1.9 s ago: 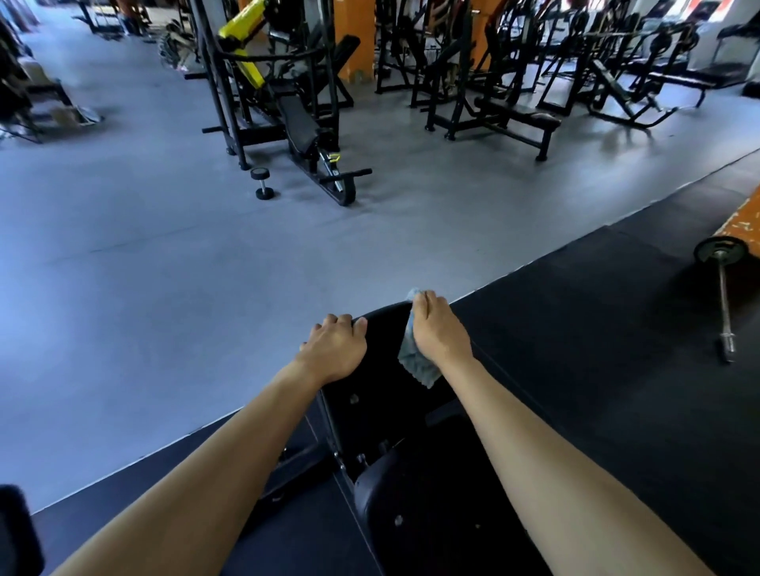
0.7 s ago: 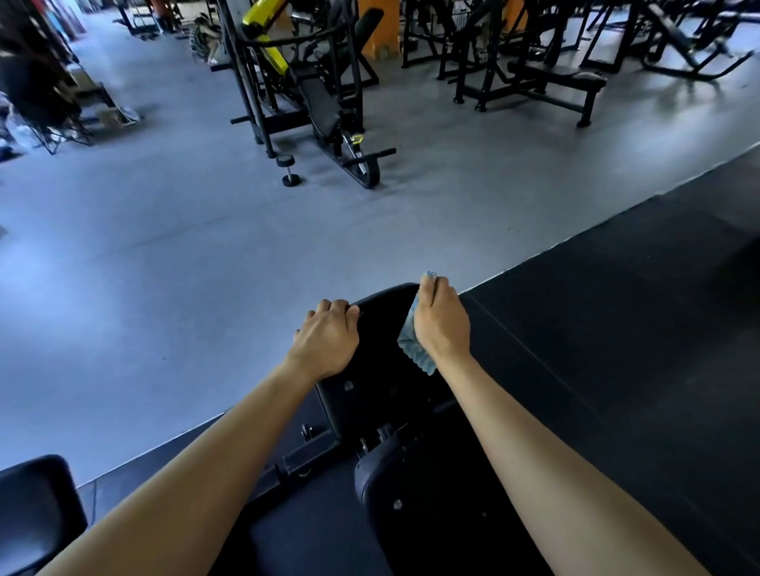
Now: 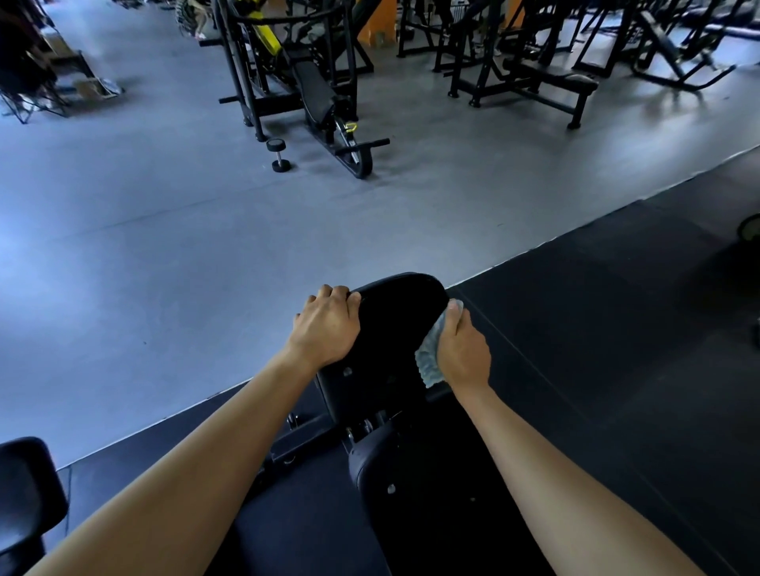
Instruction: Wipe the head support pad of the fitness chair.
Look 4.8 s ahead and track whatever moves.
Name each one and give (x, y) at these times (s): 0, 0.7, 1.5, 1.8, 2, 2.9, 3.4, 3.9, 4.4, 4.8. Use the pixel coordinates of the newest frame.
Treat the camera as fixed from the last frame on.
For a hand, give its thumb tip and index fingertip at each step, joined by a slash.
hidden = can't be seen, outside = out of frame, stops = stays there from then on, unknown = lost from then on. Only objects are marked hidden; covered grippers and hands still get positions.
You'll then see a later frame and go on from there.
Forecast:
light blue patterned cleaning cloth: (432, 349) (433, 279) (333, 320) (326, 311) (300, 320) (321, 321) (348, 356) (345, 372) (331, 369) (326, 366)
left hand: (352, 293)/(348, 307) (332, 297)/(342, 308) (276, 335)/(284, 341) (262, 339)/(272, 348) (272, 337)/(281, 344) (295, 347)/(306, 349) (295, 341)/(307, 343) (299, 342)/(311, 346) (299, 330)/(321, 348) (300, 343)/(322, 358)
right hand: (455, 302)/(451, 307) (394, 294)/(425, 271) (310, 315)/(322, 316) (299, 329)/(313, 329) (305, 383)/(311, 366) (313, 366)/(320, 351) (331, 343)/(343, 344) (328, 364)/(344, 364) (311, 377)/(321, 364) (306, 350)/(322, 340)

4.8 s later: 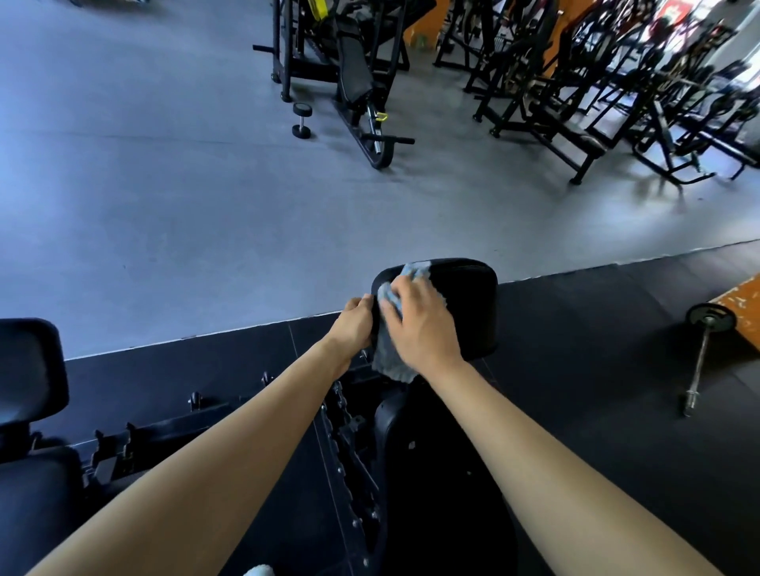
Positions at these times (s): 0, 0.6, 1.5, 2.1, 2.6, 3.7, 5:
light blue patterned cleaning cloth: (398, 318) (379, 328) (425, 335) (438, 338) (465, 339) (480, 348) (470, 364)
left hand: (366, 295)/(381, 313) (329, 309)/(358, 329) (363, 304)/(374, 325) (388, 306)/(380, 329) (394, 308)/(386, 333) (394, 309)/(376, 326) (394, 310)/(373, 326)
right hand: (385, 299)/(399, 295) (372, 372)/(373, 370) (407, 353)/(417, 340) (424, 366)/(430, 354) (448, 349)/(457, 350) (509, 308)/(490, 296) (517, 342)/(496, 339)

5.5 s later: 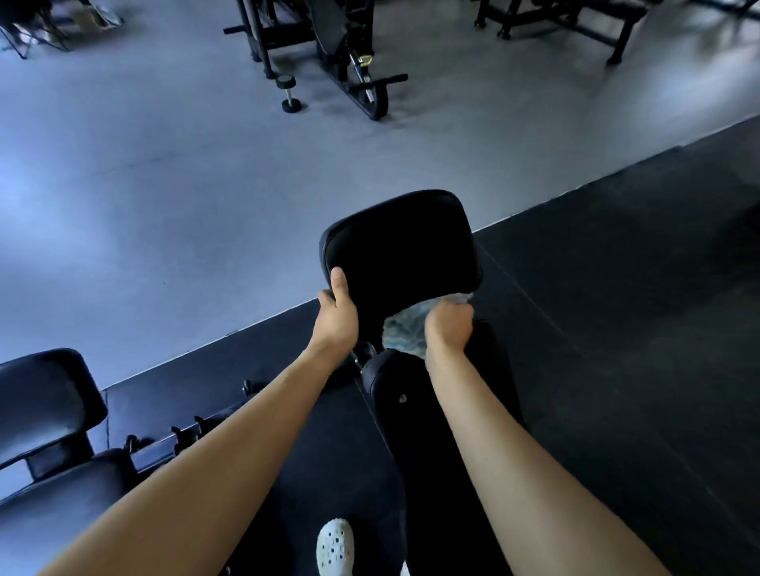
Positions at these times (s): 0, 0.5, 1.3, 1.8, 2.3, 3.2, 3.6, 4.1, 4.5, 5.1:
light blue patterned cleaning cloth: (413, 325) (357, 360) (366, 358) (345, 363) (403, 358) (381, 345) (383, 345) (394, 370) (416, 357) (438, 325)
left hand: (337, 270)/(338, 289) (334, 277)/(341, 295) (334, 286)/(342, 298) (310, 306)/(334, 333) (336, 325)/(351, 343) (334, 349)/(342, 360) (338, 351)/(345, 357) (328, 355)/(335, 361) (346, 357)/(354, 364) (401, 360)/(414, 342)
right hand: (454, 303)/(442, 310) (396, 327)/(382, 333) (399, 332)/(381, 332) (377, 342)/(363, 338) (427, 321)/(412, 331) (382, 364)/(384, 353) (380, 362)/(379, 348) (385, 358)/(384, 344) (413, 348)/(411, 333) (419, 345)/(419, 332)

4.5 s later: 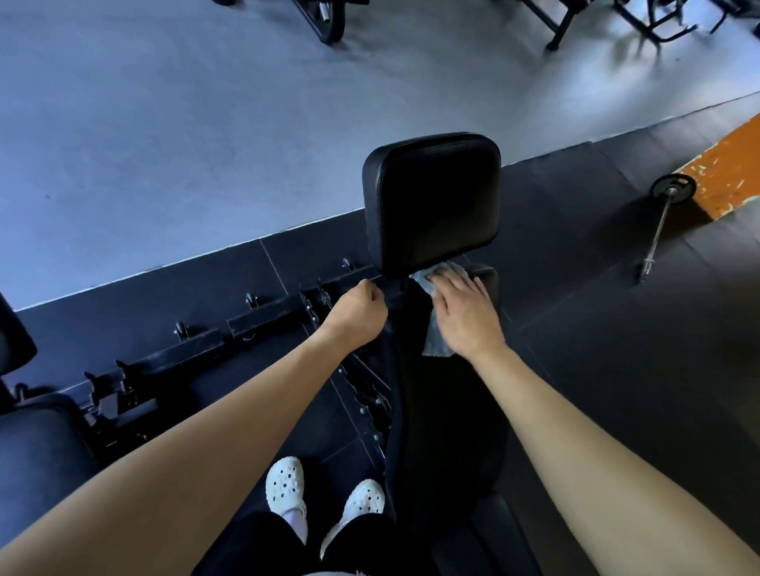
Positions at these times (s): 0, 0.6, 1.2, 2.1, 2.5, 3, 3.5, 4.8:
light blue patterned cleaning cloth: (438, 299) (460, 270) (468, 285) (491, 278) (485, 316) (506, 277) (474, 314) (392, 332)
left hand: (376, 295)/(380, 302) (430, 300)/(438, 285) (438, 290)/(440, 280) (439, 290)/(442, 280) (436, 290)/(440, 279) (438, 289)/(440, 279) (400, 302)/(416, 291) (366, 319)/(387, 324)
right hand: (439, 290)/(432, 277) (445, 288)/(437, 276) (470, 280)/(460, 273) (496, 261)/(479, 257) (506, 290)/(506, 276) (489, 305)/(500, 276) (460, 342)/(468, 308) (391, 319)/(397, 316)

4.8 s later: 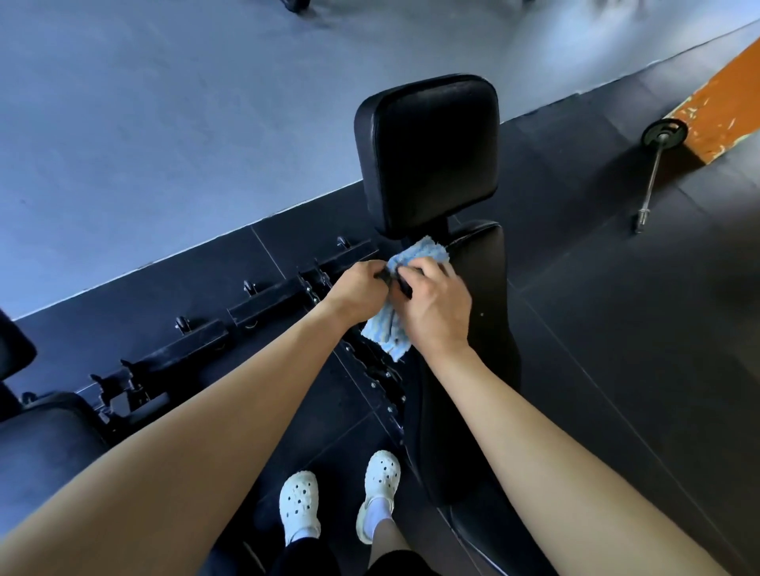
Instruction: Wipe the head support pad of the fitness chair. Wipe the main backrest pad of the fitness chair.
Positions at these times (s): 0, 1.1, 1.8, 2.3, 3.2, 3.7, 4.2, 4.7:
light blue patterned cleaning cloth: (400, 295) (392, 298) (413, 355) (432, 348) (438, 367) (449, 365) (449, 353) (434, 344)
left hand: (373, 284)/(395, 287) (371, 296)/(375, 306) (372, 314)/(398, 326) (404, 307)/(417, 305) (414, 319)/(405, 317) (419, 320)/(396, 307) (417, 316)/(397, 302) (420, 320)/(408, 311)
right hand: (399, 281)/(404, 278) (411, 334)/(395, 315) (427, 379)/(412, 361) (434, 352)/(432, 333) (450, 361)/(452, 359) (449, 363)/(458, 339) (446, 356)/(455, 334) (416, 361)/(428, 334)

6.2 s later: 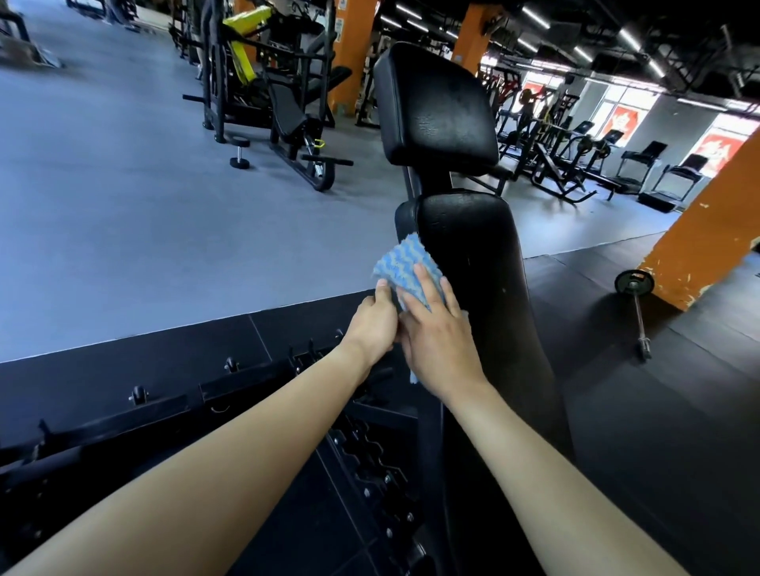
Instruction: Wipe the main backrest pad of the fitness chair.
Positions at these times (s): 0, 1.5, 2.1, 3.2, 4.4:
light blue patterned cleaning cloth: (410, 280) (510, 333) (506, 310) (512, 328) (508, 316)
left hand: (380, 279)/(400, 308) (481, 271)/(469, 267) (491, 264)/(475, 261) (487, 262)/(473, 262) (485, 264)/(469, 266)
right hand: (407, 327)/(404, 317) (511, 318)/(526, 307) (498, 307)/(510, 288) (539, 290)/(524, 307) (503, 306)/(524, 304)

